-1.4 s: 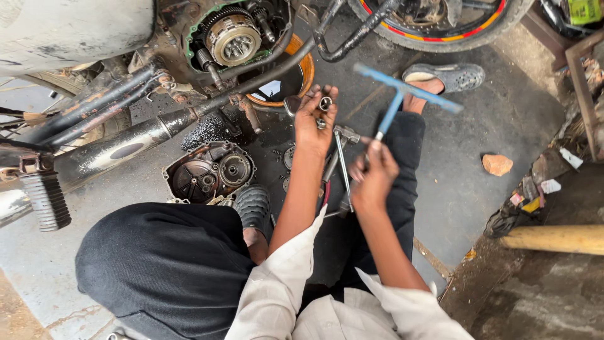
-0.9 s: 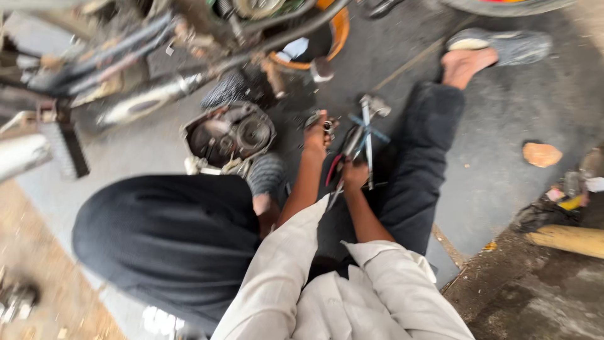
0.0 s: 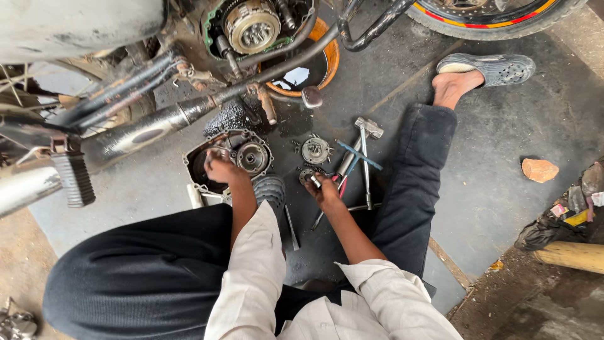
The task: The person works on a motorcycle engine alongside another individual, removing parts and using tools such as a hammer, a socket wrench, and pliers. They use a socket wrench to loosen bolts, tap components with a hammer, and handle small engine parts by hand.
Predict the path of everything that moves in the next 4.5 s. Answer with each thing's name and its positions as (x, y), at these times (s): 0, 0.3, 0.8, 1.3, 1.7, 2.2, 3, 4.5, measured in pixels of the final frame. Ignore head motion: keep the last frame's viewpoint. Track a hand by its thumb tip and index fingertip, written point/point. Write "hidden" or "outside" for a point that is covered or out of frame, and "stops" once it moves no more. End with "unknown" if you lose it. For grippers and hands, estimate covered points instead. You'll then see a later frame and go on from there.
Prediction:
short steel socket: (315, 180) (312, 175) (323, 148) (334, 121) (328, 123) (326, 126) (322, 132) (322, 132)
left hand: (210, 151)/(210, 149) (210, 148)/(197, 157) (278, 137)/(279, 134) (295, 139)/(297, 140) (311, 126)/(312, 123) (322, 106)/(324, 107) outside (233, 21)/(221, 6)
right hand: (316, 170)/(313, 170) (313, 171)/(310, 167) (328, 148)/(329, 143) (325, 121)/(328, 115) (327, 120)/(328, 109) (332, 150)/(333, 146) (292, 75)/(289, 71) (259, 73)/(263, 64)

